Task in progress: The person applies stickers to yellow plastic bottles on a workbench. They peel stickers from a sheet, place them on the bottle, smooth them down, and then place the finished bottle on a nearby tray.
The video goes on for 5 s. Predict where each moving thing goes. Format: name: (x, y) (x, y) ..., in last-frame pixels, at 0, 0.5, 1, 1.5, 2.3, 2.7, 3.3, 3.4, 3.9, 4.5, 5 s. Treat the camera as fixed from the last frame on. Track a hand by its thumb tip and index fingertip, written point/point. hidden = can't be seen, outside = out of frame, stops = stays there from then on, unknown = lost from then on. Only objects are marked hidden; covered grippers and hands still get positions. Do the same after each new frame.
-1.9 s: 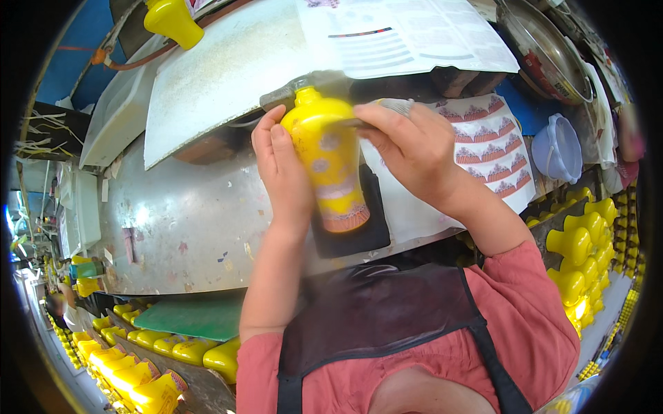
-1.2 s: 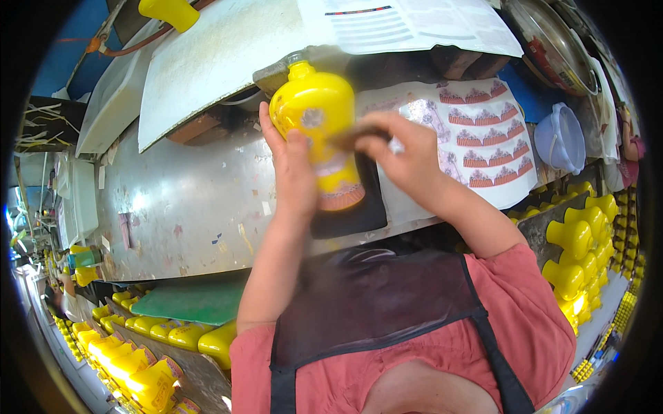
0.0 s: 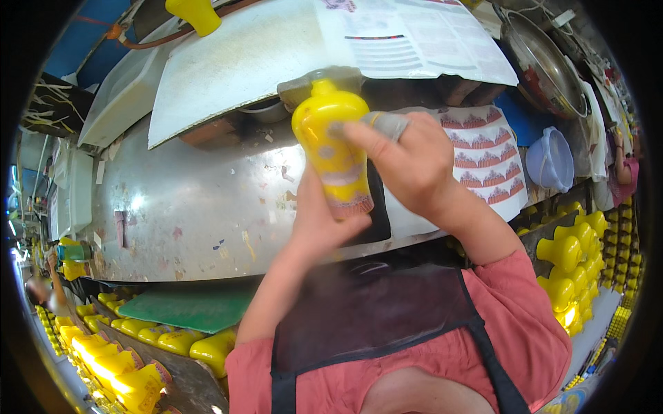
flat brown scraper: (338, 130) (319, 199) (351, 86) (367, 177) (420, 156) (416, 100) (412, 91) (410, 87) (406, 77) (402, 115) (397, 120)
thin patterned decal strip: (374, 37) (374, 37) (374, 37) (374, 37) (374, 37) (374, 37) (363, 45) (363, 47) (359, 53) (329, 83) (325, 78)
left hand: (365, 208)/(334, 154) (360, 203)/(314, 153) (358, 206)/(318, 152) (354, 205)/(322, 157) (334, 189)/(280, 141) (336, 144)/(283, 115) (348, 152)/(288, 115) (347, 153)/(287, 116) (289, 83)/(302, 69) (320, 82)/(317, 90) (316, 77)/(316, 86)
right hand: (361, 167)/(343, 144) (349, 177)/(322, 158) (353, 78)/(350, 62) (377, 181)/(386, 174) (424, 123)/(411, 124) (405, 58)/(405, 49) (391, 60)/(384, 55) (384, 54)/(378, 47) (370, 55)/(375, 55) (349, 86)/(352, 90) (340, 89)/(343, 89)

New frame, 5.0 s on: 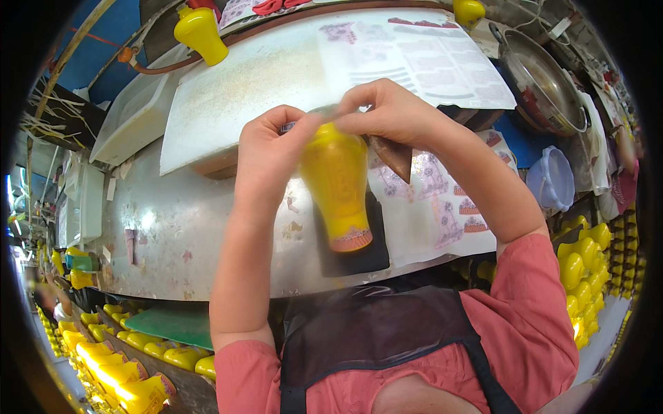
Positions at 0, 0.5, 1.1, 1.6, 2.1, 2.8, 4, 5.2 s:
yellow bottle with floral decals: (338, 186) (339, 184) (346, 204) (347, 215) (346, 219) (348, 218) stops
flat brown scraper: (394, 156) (391, 169) (408, 208) (417, 233) (419, 237) (417, 230) (419, 227) (424, 231)
thin patterned decal strip: (325, 117) (328, 123) (355, 167) (351, 182) (347, 192) stops
left hand: (316, 116)/(317, 125) (314, 124)/(312, 134) (336, 168)/(321, 168) (328, 181)/(317, 183) (326, 185)/(317, 186) (327, 188)/(320, 189) (321, 178)/(321, 171) (327, 171)/(329, 163)
right hand: (340, 128)/(344, 127) (349, 126)/(345, 128) (389, 166)/(375, 143) (373, 175)/(367, 155) (373, 181)/(370, 165) (376, 172)/(379, 170) (363, 184)/(359, 160) (369, 185)/(364, 162)

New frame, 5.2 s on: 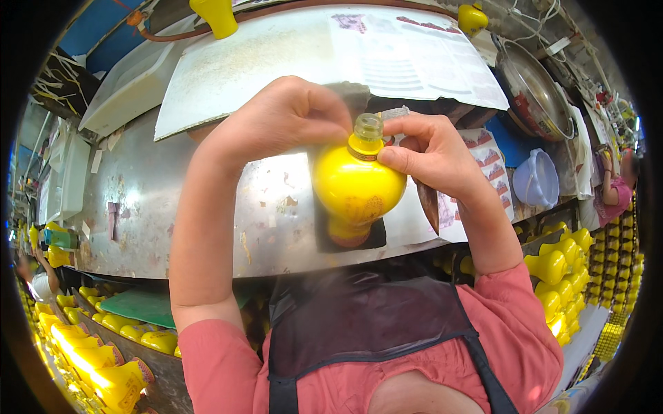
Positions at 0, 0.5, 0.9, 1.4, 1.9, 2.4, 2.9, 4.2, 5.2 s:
yellow bottle with floral decals: (358, 184) (360, 185) (365, 186) (362, 193) (368, 192) (363, 199) (351, 188) (343, 179) (349, 178)
flat brown scraper: (428, 203) (429, 202) (428, 204) (435, 208) (430, 201) (416, 216) (409, 204) (396, 190) (399, 186)
thin patterned decal strip: (362, 155) (365, 153) (368, 153) (365, 168) (372, 163) (358, 169) (340, 159) (333, 139) (328, 139)
left hand: (339, 138)/(341, 131) (329, 131)/(328, 125) (347, 151)/(354, 137) (341, 160)/(363, 139) (378, 155)/(366, 134) (364, 164)/(348, 149) (332, 153)/(324, 128) (327, 145)/(313, 113) (336, 139)/(318, 110)
right hand: (380, 154)/(373, 136) (382, 149)/(374, 133) (385, 151)/(383, 141) (389, 157)/(391, 151) (383, 157)/(383, 148) (377, 156)/(376, 145) (371, 146)/(364, 135) (350, 130)/(354, 123) (355, 131)/(346, 123)

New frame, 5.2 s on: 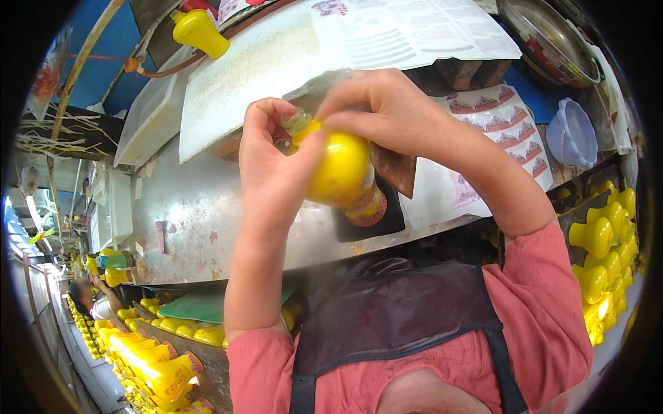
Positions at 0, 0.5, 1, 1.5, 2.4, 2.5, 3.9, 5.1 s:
yellow bottle with floral decals: (340, 171) (336, 174) (332, 166) (333, 176) (337, 192) (337, 191) (330, 172) (328, 164)
flat brown scraper: (395, 170) (391, 179) (398, 174) (407, 202) (418, 224) (416, 224) (407, 163) (394, 166)
thin patterned decal strip: (311, 138) (312, 139) (314, 141) (323, 149) (329, 169) (328, 169) (312, 144) (307, 133)
left hand: (318, 136)/(295, 113) (303, 144)/(293, 106) (290, 135)/(291, 109) (312, 132)/(298, 118) (313, 158)/(297, 148) (311, 155)/(295, 146) (294, 131)/(290, 114) (287, 124)/(281, 104)
right hand: (334, 124)/(327, 117) (328, 134)/(334, 120) (339, 118)/(322, 106) (360, 142)/(341, 130) (366, 164)/(347, 152) (363, 166)/(345, 156) (332, 128)/(320, 120) (325, 122)/(313, 107)

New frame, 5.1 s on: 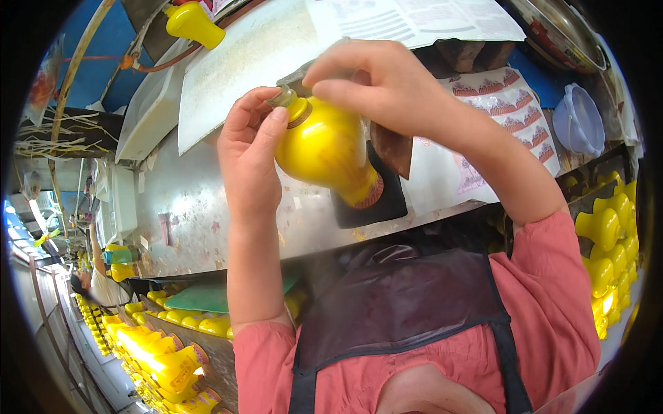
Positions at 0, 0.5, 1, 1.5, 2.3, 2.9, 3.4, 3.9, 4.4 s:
yellow bottle with floral decals: (324, 148) (316, 154) (308, 167) (321, 180) (363, 203) (245, 346) (207, 410) (202, 393) hidden
flat brown scraper: (393, 149) (378, 153) (385, 172) (393, 194) (449, 166) (368, 367) (321, 256) (343, 231) (386, 187)
thin patterned decal strip: (301, 117) (284, 123) (296, 121) (307, 146) hidden hidden hidden hidden hidden
left hand: (280, 109)/(274, 89) (261, 112)/(259, 102) (270, 118)/(266, 110) (288, 135)/(278, 129) (356, 171)/(334, 173) (211, 335)/(211, 342) outside (178, 404)/(182, 408) (166, 409)/(169, 412)
right hand: (318, 104)/(306, 90) (306, 98)/(291, 94) (322, 161)/(297, 158) (331, 144)/(312, 133) (356, 128)/(331, 114) (286, 344)/(251, 315) (249, 253)/(250, 244) (270, 232)/(266, 224) (298, 184)/(302, 185)

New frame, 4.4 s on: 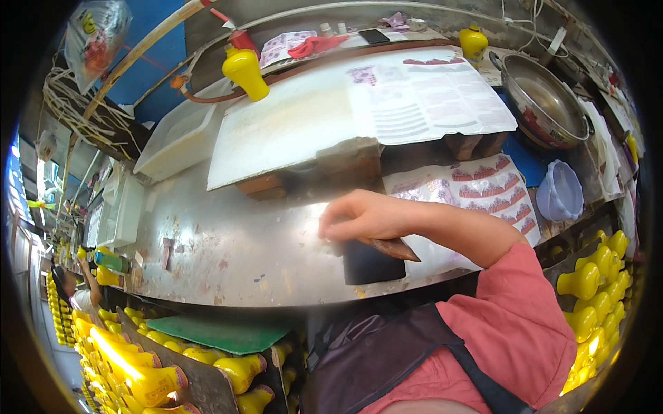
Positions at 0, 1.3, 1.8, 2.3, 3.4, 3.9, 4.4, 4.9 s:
plain yellow bottle: (246, 72) (241, 79) (277, 154) (363, 209) (359, 205) (348, 208) (342, 210) (352, 209)
flat brown scraper: (394, 248) (457, 252) (438, 253) (401, 237) (415, 267) (449, 212) (476, 156) (494, 106)
left hand: outside (227, 53)/(218, 56) (252, 99)/(243, 96) (351, 201)/(330, 179) (368, 218)/(324, 190) (356, 223)/(315, 193) (351, 224)/(329, 198) (358, 230)/(337, 197)
right hand: (327, 237)/(326, 240) (429, 221)/(422, 221) (414, 212)/(409, 200) (375, 196)/(378, 172) (392, 224)/(391, 199) (544, 85)/(549, 89) (538, 76)/(540, 83) (462, 81)/(462, 87)

